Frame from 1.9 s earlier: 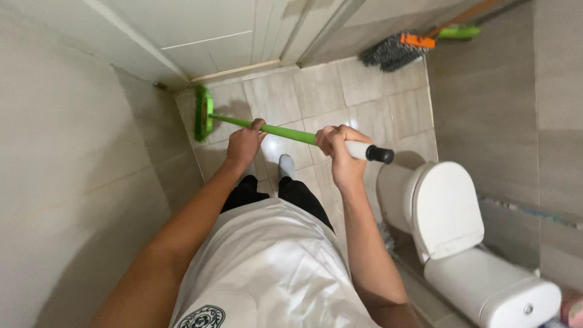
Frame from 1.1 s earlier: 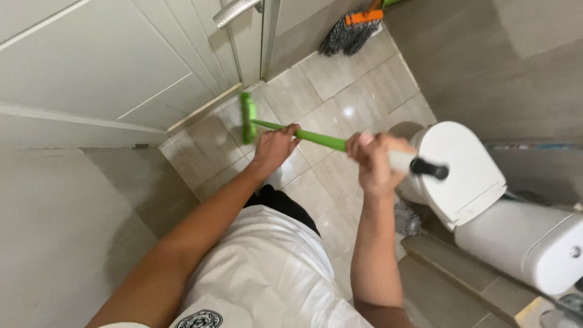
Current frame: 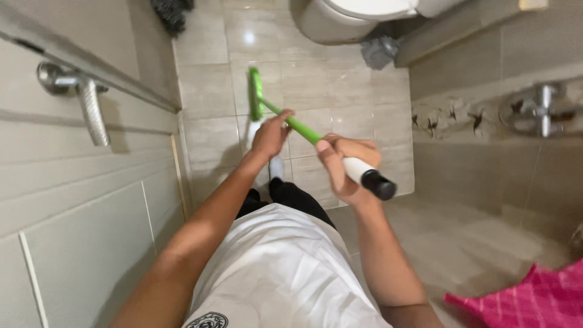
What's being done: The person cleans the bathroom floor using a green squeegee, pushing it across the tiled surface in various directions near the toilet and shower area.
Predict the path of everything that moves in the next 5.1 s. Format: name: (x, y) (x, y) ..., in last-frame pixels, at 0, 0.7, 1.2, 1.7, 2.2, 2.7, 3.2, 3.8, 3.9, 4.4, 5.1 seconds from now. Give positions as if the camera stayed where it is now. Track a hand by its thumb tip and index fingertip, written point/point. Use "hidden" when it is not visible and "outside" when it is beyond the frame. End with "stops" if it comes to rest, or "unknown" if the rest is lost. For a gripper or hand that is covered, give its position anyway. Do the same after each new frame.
green long-handled floor squeegee brush: (301, 128) (291, 191) (285, 185) (335, 200) (349, 209) (336, 182) (371, 192) (341, 181) (344, 180) (381, 194) (356, 183)
left hand: (291, 129)/(292, 114) (318, 204)/(308, 199) (311, 195)/(300, 211) (410, 251)/(381, 257) (370, 213)/(353, 226) (391, 224)/(366, 231) (399, 211)/(366, 221) (377, 184)/(350, 202) (395, 197)/(372, 207) (426, 218)/(396, 230) (392, 186)/(365, 202)
right hand: (322, 142)/(341, 166) (292, 183)/(292, 175) (279, 177)/(280, 168) (306, 190)/(306, 185) (339, 206)/(343, 199) (308, 166)/(306, 166) (346, 193)/(349, 180) (318, 180)/(318, 170) (317, 178)/(317, 170) (355, 196)/(355, 178) (336, 181)/(336, 170)

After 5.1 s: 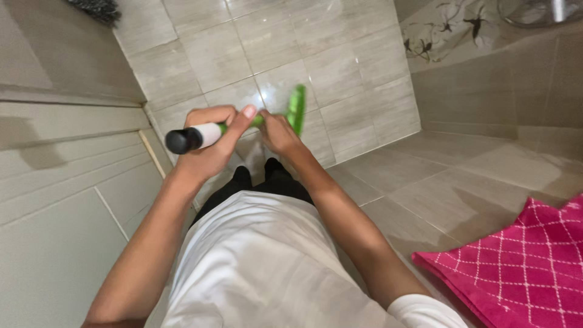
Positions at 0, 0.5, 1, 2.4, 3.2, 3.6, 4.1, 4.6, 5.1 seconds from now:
green long-handled floor squeegee brush: (257, 120) (254, 115) (295, 134) (289, 140) (213, 110) (213, 123) (199, 117) (201, 107) (310, 128)
left hand: (251, 112)/(229, 141) (312, 146)/(273, 159) (285, 136)/(264, 157) (282, 131)/(269, 153) (273, 155)/(234, 165) (187, 135)/(157, 143) (168, 141)/(157, 141) (254, 150)/(216, 157) (313, 120)/(287, 138)
right hand: (260, 125)/(258, 113) (250, 122)/(245, 104) (300, 137)/(299, 129) (291, 139)/(293, 137) (195, 94)/(204, 87) (222, 118)/(232, 123) (203, 124)/(211, 123) (217, 117)/(204, 102) (305, 129)/(306, 126)

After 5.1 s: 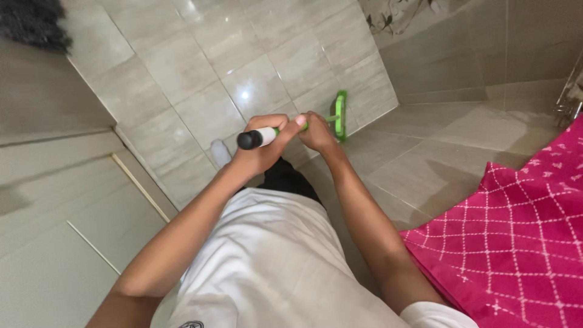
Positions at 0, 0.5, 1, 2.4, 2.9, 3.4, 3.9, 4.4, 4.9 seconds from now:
green long-handled floor squeegee brush: (301, 126) (277, 104) (293, 108) (255, 110) (222, 109) (191, 70) (203, 74) (98, 25) outside
left hand: (301, 120)/(275, 143) (342, 118)/(324, 137) (320, 118)/(283, 147) (248, 114)/(220, 141) (200, 99)/(175, 129) (202, 79)/(157, 105) (173, 51)/(150, 76) outside/(10, 3) outside
right hand: (296, 125)/(297, 122) (273, 114)/(263, 98) (271, 123)/(277, 108) (256, 119)/(257, 114) (230, 117)/(227, 113) (186, 66)/(204, 78) (208, 83)/(216, 85) (126, 48)/(131, 45) outside

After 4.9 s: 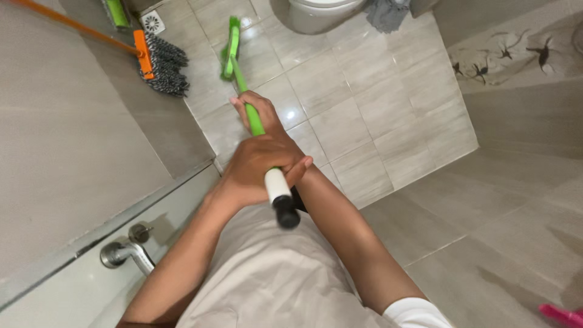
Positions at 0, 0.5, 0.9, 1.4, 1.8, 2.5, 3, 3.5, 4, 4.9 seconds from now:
green long-handled floor squeegee brush: (255, 123) (292, 133) (260, 118) (235, 102) (298, 145) (323, 178) (342, 209) (374, 208) (365, 216) (378, 223)
left hand: (308, 161)/(282, 175) (289, 122)/(257, 142) (254, 107)/(233, 133) (251, 113)/(222, 139) (300, 154)/(270, 169) (345, 197)/(319, 211) (384, 233)/(358, 236) (391, 228)/(366, 234) (414, 269)/(378, 269) (403, 261)/(380, 258)
right hand: (230, 99)/(243, 110) (296, 140)/(291, 131) (262, 124)/(260, 119) (223, 100)/(236, 102) (296, 145)/(297, 139) (309, 177)/(312, 168) (332, 192)/(337, 183) (360, 198)/(364, 194) (335, 194)/(338, 195) (354, 208)/(365, 198)

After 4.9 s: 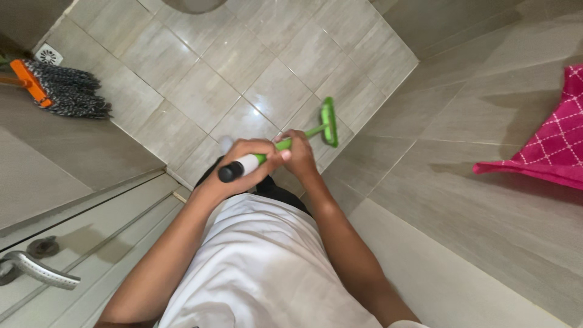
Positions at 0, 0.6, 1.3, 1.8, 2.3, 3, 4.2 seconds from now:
green long-handled floor squeegee brush: (282, 145) (274, 119) (296, 112) (320, 110) (326, 122) (347, 115) (349, 88)
left hand: (285, 159)/(267, 167) (292, 137)/(256, 143) (313, 126)/(281, 137) (344, 122)/(311, 136) (365, 119)/(335, 138) (376, 133)/(341, 145) (373, 91)/(340, 106)
right hand: (274, 148)/(283, 134) (268, 133)/(267, 119) (284, 124)/(287, 107) (313, 123)/(309, 106) (314, 121)/(311, 117) (341, 119)/(334, 106) (339, 103)/(337, 89)

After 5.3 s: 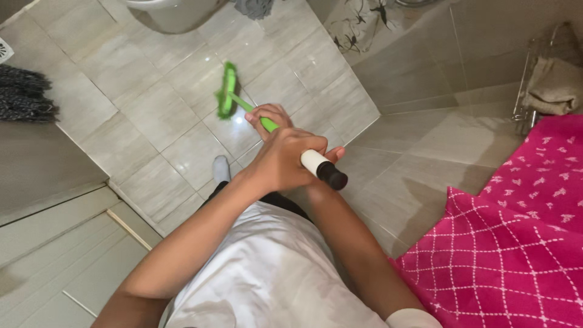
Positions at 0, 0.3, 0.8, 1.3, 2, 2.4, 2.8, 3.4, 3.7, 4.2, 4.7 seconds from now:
green long-handled floor squeegee brush: (270, 125) (272, 125) (271, 138) (263, 134) (270, 132) (271, 122) (300, 114) (293, 93) (288, 91) (276, 106) (252, 76)
left hand: (329, 166)/(311, 162) (284, 127)/(261, 149) (271, 127)/(247, 151) (301, 133)/(268, 153) (294, 125)/(274, 149) (341, 147)/(312, 154) (295, 109)/(273, 129) (345, 82)/(309, 102) (337, 74)/(301, 92) (260, 89)/(241, 103) (299, 68)/(259, 85)
right hand: (247, 119)/(257, 112) (275, 127)/(275, 120) (267, 140)/(260, 132) (258, 134)/(257, 138) (260, 133)/(260, 132) (298, 127)/(265, 123) (296, 122)/(293, 114) (269, 101)/(262, 104) (283, 104)/(278, 112) (273, 116)/(284, 111) (269, 75)/(242, 80)

